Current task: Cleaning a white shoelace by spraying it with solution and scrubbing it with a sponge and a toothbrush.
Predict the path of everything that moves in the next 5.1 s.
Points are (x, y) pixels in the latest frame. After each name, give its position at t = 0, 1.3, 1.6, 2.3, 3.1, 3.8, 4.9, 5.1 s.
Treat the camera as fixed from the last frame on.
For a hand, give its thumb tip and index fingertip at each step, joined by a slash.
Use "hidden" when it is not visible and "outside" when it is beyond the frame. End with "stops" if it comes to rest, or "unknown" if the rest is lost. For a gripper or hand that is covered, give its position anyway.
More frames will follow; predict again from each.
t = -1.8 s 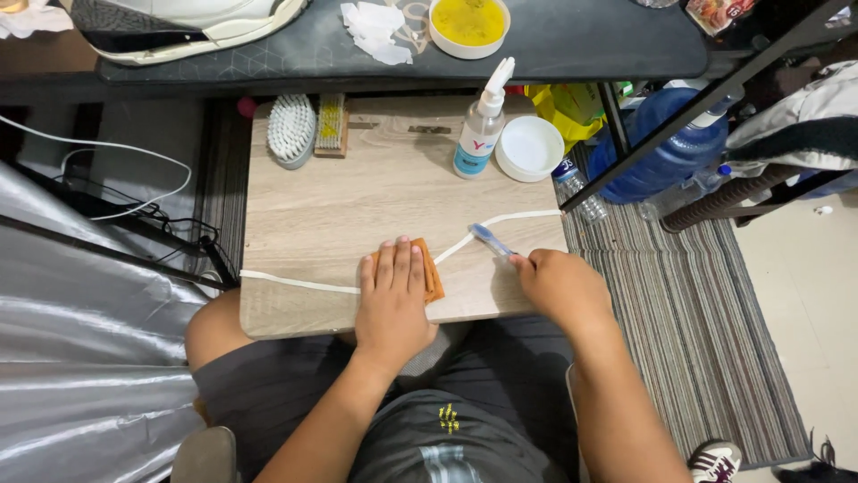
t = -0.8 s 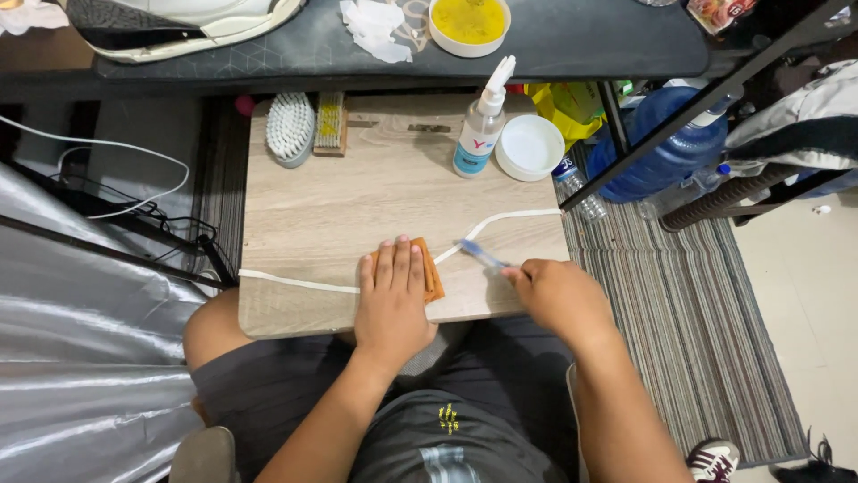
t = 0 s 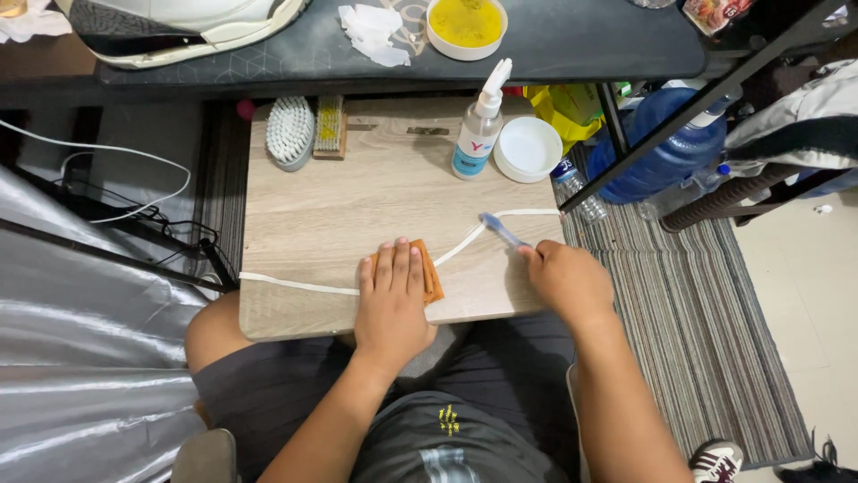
blue toothbrush: (505, 235) (479, 248) (475, 252) (490, 247) (486, 243) (466, 262) (493, 240) (473, 252)
right hand: (528, 251)/(541, 265) (498, 273)/(514, 288) (494, 278)/(511, 293) (506, 273)/(519, 288) (504, 262)/(515, 282) (486, 275)/(499, 290) (508, 257)/(526, 274) (491, 274)/(510, 289)

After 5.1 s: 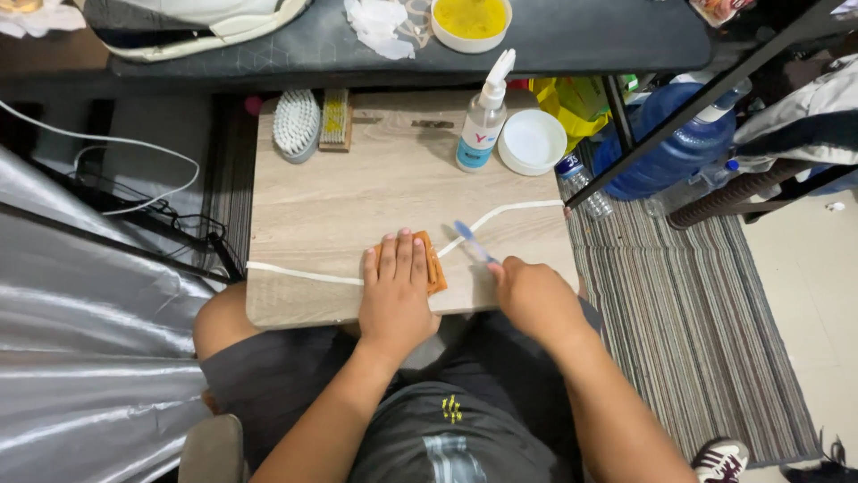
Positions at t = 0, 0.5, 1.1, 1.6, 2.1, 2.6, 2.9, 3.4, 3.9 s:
blue toothbrush: (476, 246) (481, 241) (489, 238) (499, 232) (472, 256) (459, 269) (499, 236) (496, 240) (468, 264)
right hand: (494, 267)/(512, 282) (501, 259)/(517, 273) (506, 255)/(520, 273) (516, 251)/(528, 269) (491, 275)/(507, 292) (476, 286)/(492, 305) (513, 259)/(531, 278) (510, 261)/(529, 280) (488, 283)/(504, 298)

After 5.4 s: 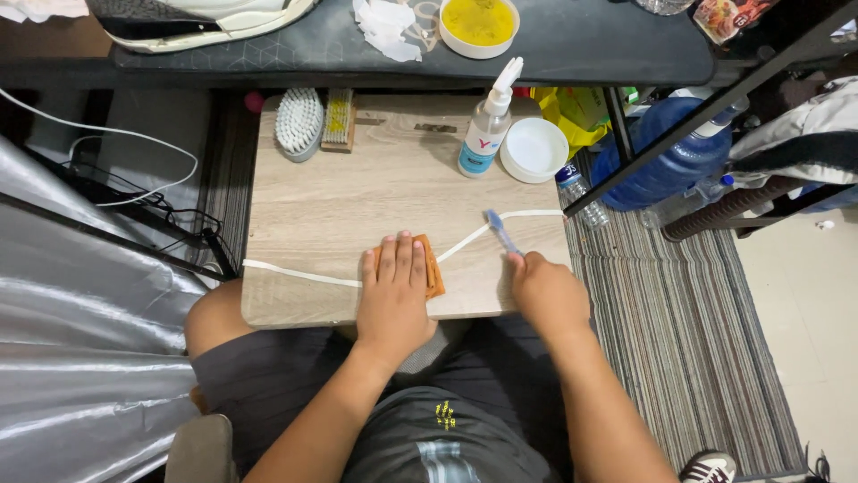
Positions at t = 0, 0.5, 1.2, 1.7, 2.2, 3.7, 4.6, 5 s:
blue toothbrush: (504, 236) (495, 243) (499, 240) (481, 253) (462, 270) (481, 252) (497, 241) (486, 247)
right hand: (516, 257)/(530, 277) (507, 265)/(523, 285) (512, 262)/(530, 282) (497, 273)/(515, 292) (482, 286)/(496, 305) (498, 271)/(512, 289) (512, 259)/(527, 278) (503, 268)/(518, 284)

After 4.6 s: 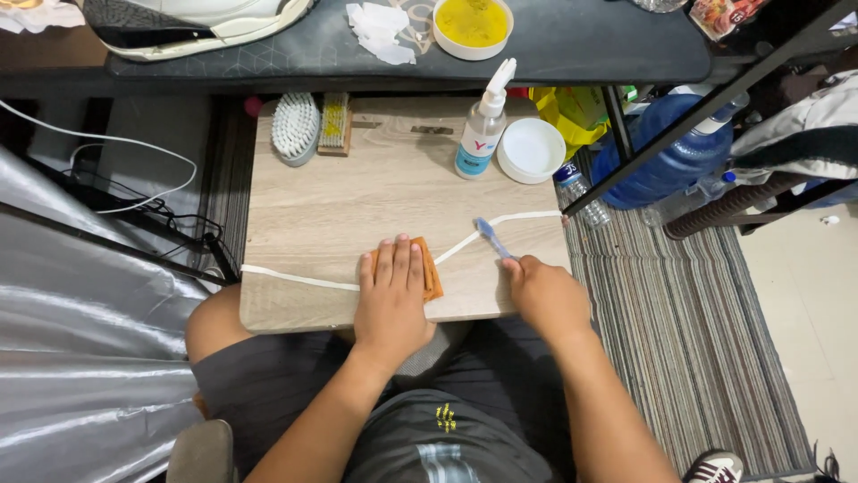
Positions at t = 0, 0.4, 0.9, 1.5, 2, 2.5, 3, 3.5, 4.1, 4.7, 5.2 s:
blue toothbrush: (495, 241) (483, 248) (486, 247) (489, 247) (494, 249) (480, 255) (474, 260) (480, 255) (496, 246) (458, 272) (459, 271)
right hand: (509, 259)/(525, 279) (500, 269)/(517, 285) (503, 267)/(520, 285) (508, 269)/(525, 283) (509, 267)/(526, 283) (500, 274)/(517, 288) (496, 278)/(511, 289) (499, 275)/(518, 287) (513, 265)/(530, 280) (478, 291)/(496, 299) (478, 290)/(493, 298)

